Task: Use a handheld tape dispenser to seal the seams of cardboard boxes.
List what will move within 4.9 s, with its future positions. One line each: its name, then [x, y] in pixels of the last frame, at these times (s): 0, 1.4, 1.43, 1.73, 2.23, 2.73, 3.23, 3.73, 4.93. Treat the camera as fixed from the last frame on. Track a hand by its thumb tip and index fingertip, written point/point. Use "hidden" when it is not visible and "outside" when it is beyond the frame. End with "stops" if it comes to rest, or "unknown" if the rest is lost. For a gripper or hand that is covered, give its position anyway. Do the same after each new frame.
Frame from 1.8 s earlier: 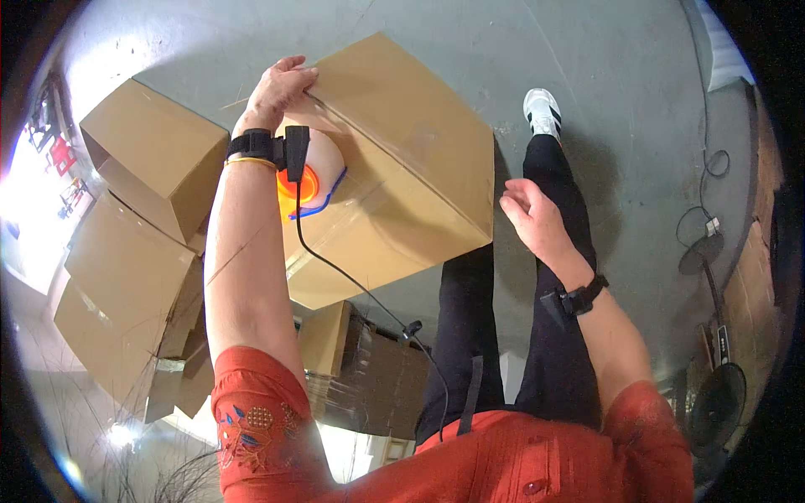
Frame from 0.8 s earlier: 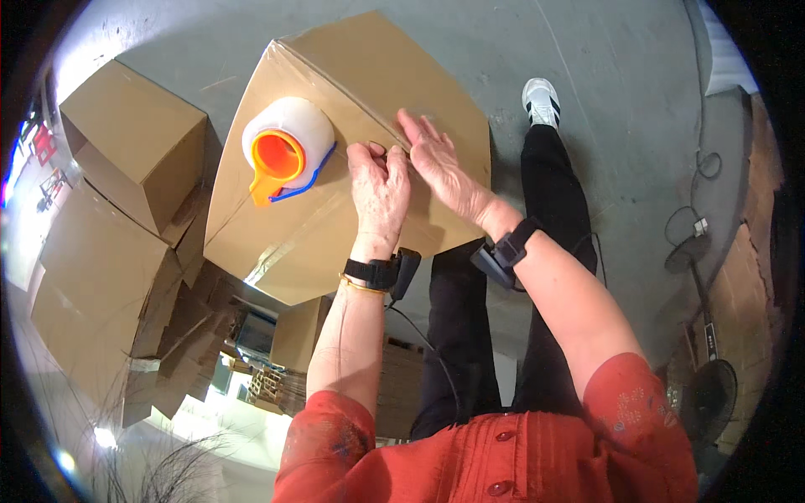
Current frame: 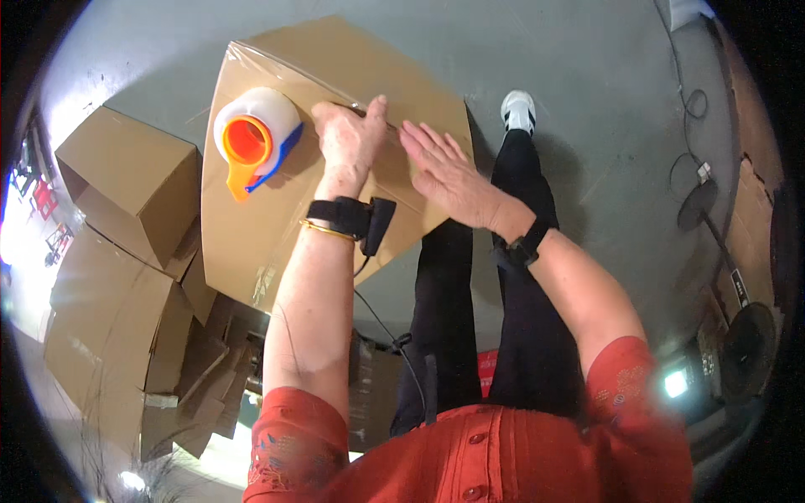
left hand: [381, 105]/[334, 113] [439, 181]/[471, 163] [439, 185]/[471, 168] [434, 190]/[471, 170] [434, 186]/[478, 161] [445, 185]/[485, 149] [438, 189]/[482, 143] [444, 178]/[481, 129] [224, 56]/[228, 56]
right hand: [413, 177]/[406, 132] [482, 204]/[474, 187] [481, 203]/[474, 188] [475, 201]/[472, 180] [468, 210]/[482, 175] [472, 186]/[471, 149] [481, 152]/[450, 149] [497, 116]/[471, 122] [537, 257]/[536, 246]

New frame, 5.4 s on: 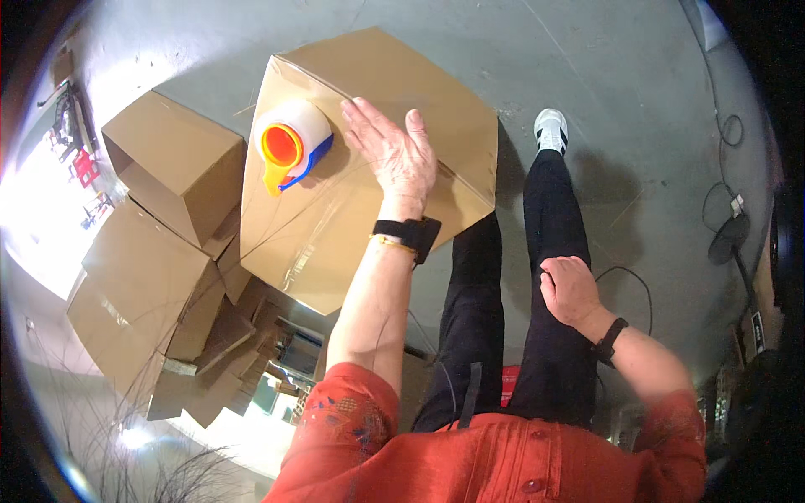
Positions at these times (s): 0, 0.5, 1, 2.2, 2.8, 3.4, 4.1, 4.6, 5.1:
orange and blue tape dispenser: [293, 143] [293, 143] [293, 143] [293, 143] [293, 143] [293, 143] [293, 143] [305, 124] [531, 270]
left hand: [414, 113]/[353, 99] [411, 116]/[354, 101] [440, 198]/[420, 172] [449, 213]/[439, 197] [463, 218]/[458, 196] [468, 215]/[467, 198] [477, 219]/[465, 206] [446, 313]/[435, 308] [426, 342]/[424, 341]
right hand: [547, 276]/[547, 268] [551, 275]/[552, 267] [551, 280]/[551, 273] [455, 223]/[481, 180] [444, 134]/[453, 103] [396, 92]/[403, 102] [337, 159]/[318, 124] [329, 136]/[327, 129] [540, 296]/[551, 267]

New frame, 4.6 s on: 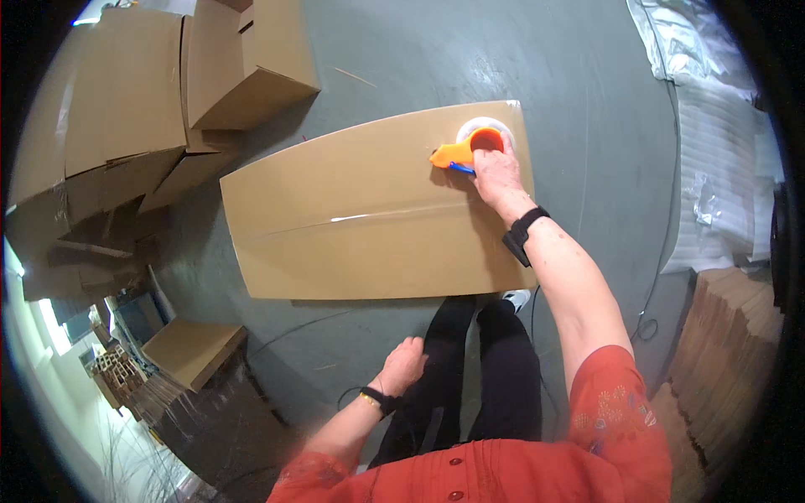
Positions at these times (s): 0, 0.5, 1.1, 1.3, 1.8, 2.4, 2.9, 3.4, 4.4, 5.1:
orange and blue tape dispenser: [475, 147] [566, 324] [562, 425] [533, 444] [489, 481] outside [268, 493] [253, 491] [180, 426] [129, 365]
left hand: [426, 357]/[418, 348] [366, 381]/[360, 380] [329, 358]/[322, 364] [319, 373]/[311, 378] [303, 380]/[297, 383] [247, 401]/[250, 401] [214, 458]/[229, 454] [219, 472]/[232, 472] [156, 402]/[163, 403] [109, 328]/[116, 330]
right hand: [482, 170]/[483, 165] [556, 347]/[572, 328] [550, 437]/[559, 434] [522, 451]/[532, 445] [480, 487]/[490, 483] outside outside outside/[268, 494] [177, 439]/[193, 423] [123, 375]/[137, 357]

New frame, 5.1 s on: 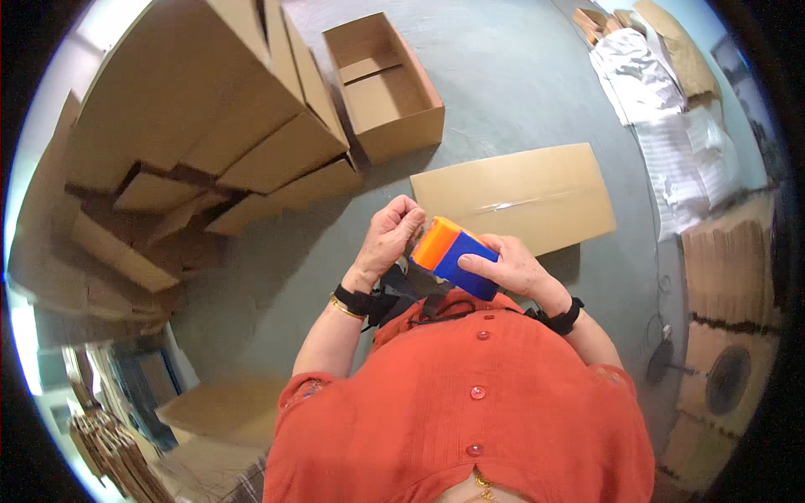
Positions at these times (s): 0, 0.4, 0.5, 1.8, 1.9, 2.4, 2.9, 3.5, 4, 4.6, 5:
orange and blue tape dispenser: [455, 257] [434, 227] [437, 227] [491, 268] [490, 267] [501, 254] [501, 252] [504, 251] stops
left hand: [420, 210]/[420, 220] [420, 180]/[418, 185] [428, 181]/[425, 187] [465, 142]/[458, 145] [465, 146]/[459, 149] [466, 154]/[460, 157] [466, 155]/[461, 158] [468, 157]/[462, 159] [468, 157]/[463, 160] [468, 159]/[462, 161] [469, 165]/[464, 168]
right hand: [462, 262]/[464, 249] [435, 229]/[450, 227] [438, 229]/[455, 233] [494, 266]/[496, 277] [492, 265]/[495, 276] [503, 250]/[505, 260] [503, 248]/[506, 260] [507, 247]/[509, 257] [507, 250]/[510, 259] stops

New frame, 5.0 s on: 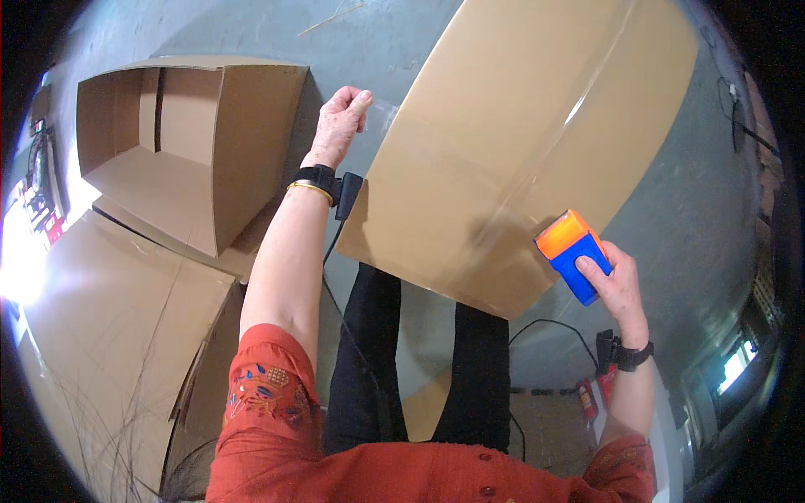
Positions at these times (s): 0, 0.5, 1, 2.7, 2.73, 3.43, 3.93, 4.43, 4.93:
orange and blue tape dispenser: [575, 255] [572, 253] [570, 253] [567, 248] [567, 248] [577, 258] [599, 275] [597, 268] [594, 267]
left hand: [371, 93]/[369, 104] [402, 100]/[397, 110] [368, 95]/[353, 92] [403, 114]/[376, 114] [404, 114]/[377, 115] [401, 116]/[374, 112] [394, 112]/[371, 107] [400, 112]/[369, 99] [563, 227]/[586, 201]
right hand: [578, 260]/[585, 254] [578, 258]/[582, 251] [577, 256]/[581, 248] [574, 248]/[579, 257] [575, 248]/[581, 257] [582, 262]/[587, 266] [604, 277]/[608, 277] [601, 269]/[605, 270] [600, 268]/[603, 266]

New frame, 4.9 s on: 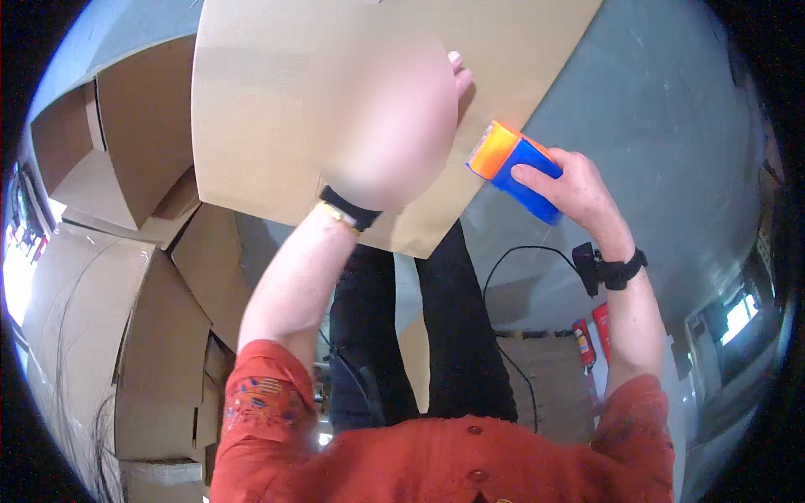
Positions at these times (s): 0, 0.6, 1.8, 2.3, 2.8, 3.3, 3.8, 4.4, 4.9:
orange and blue tape dispenser: [516, 170] [512, 171] [548, 188] [530, 168] [529, 169] [533, 178] [534, 180] [489, 211] [515, 239]
left hand: [441, 114]/[462, 70] [452, 103]/[457, 59] [457, 104]/[459, 56] [468, 107]/[467, 57] [471, 109]/[472, 57] [481, 112]/[487, 62] [486, 111]/[491, 61] [490, 113]/[495, 61] [509, 164]/[530, 120]
right hand: [520, 169]/[535, 171] [519, 175]/[525, 169] [553, 191]/[549, 178] [535, 168]/[534, 161] [523, 161]/[540, 168] [530, 164]/[547, 171] [533, 163]/[546, 172] [500, 183]/[505, 182] [506, 230]/[523, 238]

